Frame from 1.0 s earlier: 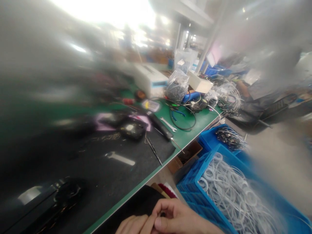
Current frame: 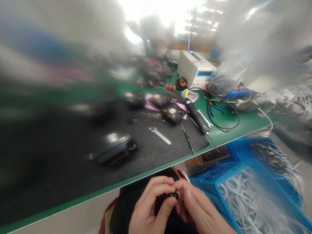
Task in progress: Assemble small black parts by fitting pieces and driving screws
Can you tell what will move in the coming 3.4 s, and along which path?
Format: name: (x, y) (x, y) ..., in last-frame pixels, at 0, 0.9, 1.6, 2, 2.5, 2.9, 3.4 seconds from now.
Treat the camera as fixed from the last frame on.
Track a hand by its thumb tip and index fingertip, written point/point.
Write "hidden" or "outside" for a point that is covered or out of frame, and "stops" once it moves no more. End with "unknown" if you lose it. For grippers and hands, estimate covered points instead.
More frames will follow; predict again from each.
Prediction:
small black plastic fitting: (174, 196) (152, 183) (149, 185) (149, 187) (150, 189) (151, 190) (149, 194)
black tweezers: (188, 140) (192, 147) (180, 175) (181, 182) (183, 190) (184, 195) (193, 193)
left hand: (171, 195)/(173, 191) (150, 181)/(155, 176) (147, 185)/(152, 181) (147, 187)/(152, 182) (150, 191)/(155, 186) (150, 192)/(156, 188) (148, 194)/(154, 189)
right hand: (183, 183)/(174, 191) (195, 151)/(197, 145) (179, 176)/(177, 174) (175, 184)/(172, 182) (177, 194)/(174, 190) (181, 197)/(179, 195) (182, 193)/(176, 194)

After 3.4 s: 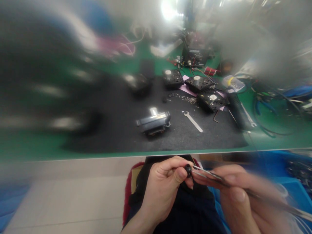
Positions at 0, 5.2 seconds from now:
black tweezers: (233, 187) (303, 157)
right hand: (219, 181)/(210, 180) (301, 165)/(301, 161)

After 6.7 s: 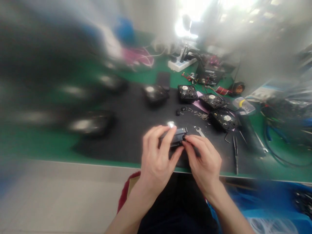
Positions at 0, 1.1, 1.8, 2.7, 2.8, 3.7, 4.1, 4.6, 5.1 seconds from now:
black housing with metal hub: (173, 136) (173, 136) (173, 137) (172, 136) (172, 136) (172, 138) (166, 145) (170, 149) (171, 149)
small flat wrench: (201, 133) (201, 133) (201, 133) (201, 133) (201, 133) (201, 133) (201, 133) (206, 141) (210, 156)
left hand: (179, 145)/(176, 129) (181, 142)/(176, 128) (181, 142)/(176, 128) (181, 142)/(176, 127) (182, 142)/(176, 127) (178, 143)/(163, 133) (168, 152)/(156, 135) (171, 156)/(168, 139) (171, 157)/(170, 141)
right hand: (187, 144)/(184, 139) (189, 150)/(190, 138) (188, 150)/(190, 138) (186, 151)/(189, 140) (186, 151)/(189, 139) (184, 165)/(187, 149) (206, 153)/(208, 145) (212, 147)/(214, 147) (217, 160)/(216, 152)

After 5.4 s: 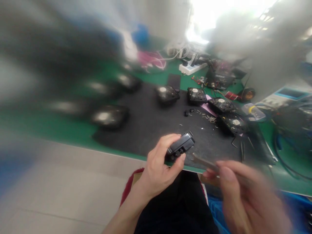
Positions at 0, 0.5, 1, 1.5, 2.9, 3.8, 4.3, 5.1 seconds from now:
small flat wrench: (214, 168) (216, 164) (214, 164) (215, 164) (213, 165) (203, 165) (199, 169) (201, 169)
right hand: (223, 168)/(219, 163) (225, 169)/(223, 165) (221, 165)/(219, 161) (223, 165)/(221, 162) (220, 165)/(217, 162) (202, 167)/(205, 165) (199, 174)/(202, 173) (203, 173)/(207, 173)

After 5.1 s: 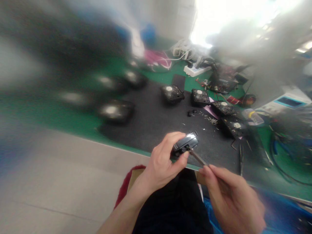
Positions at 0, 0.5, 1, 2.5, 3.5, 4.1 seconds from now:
small flat wrench: (205, 165) (203, 165) (202, 165) (198, 165) (197, 152) (200, 157)
left hand: (185, 153)/(186, 137) (184, 154)/(186, 137) (184, 153)/(185, 137) (184, 153)/(185, 137) (188, 158)/(185, 137) (189, 156)/(185, 137)
right hand: (206, 169)/(209, 169) (201, 167)/(205, 168) (202, 171)/(205, 171) (197, 167)/(196, 170) (203, 155)/(205, 156) (202, 162)/(204, 159)

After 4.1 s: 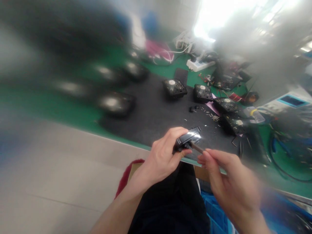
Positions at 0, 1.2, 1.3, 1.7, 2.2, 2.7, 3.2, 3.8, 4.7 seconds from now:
black housing with metal hub: (187, 140) (188, 140) (186, 139) (164, 113) (145, 99) (151, 91) (147, 92) stops
small flat wrench: (203, 153) (200, 158) (198, 156) (225, 141) (217, 140) (221, 142) (221, 142) hidden hidden
black housing with metal hub: (235, 125) (235, 125) (235, 125) (235, 125) (235, 125) (235, 125) (240, 130) (192, 129) (161, 113)
left hand: (190, 151)/(188, 132) (188, 149)/(187, 132) (188, 149)/(187, 132) (165, 123)/(176, 112) (156, 106)/(161, 97) (162, 106)/(165, 93) (186, 131)/(190, 119) (182, 135)/(182, 126) (156, 124)/(165, 111)
right hand: (205, 158)/(207, 154) (197, 162)/(202, 162) (197, 165)/(201, 163) (224, 151)/(225, 145) (216, 146)/(216, 141) (231, 136)/(253, 125) (233, 132)/(257, 120) (196, 141)/(213, 123) (194, 115)/(196, 112)

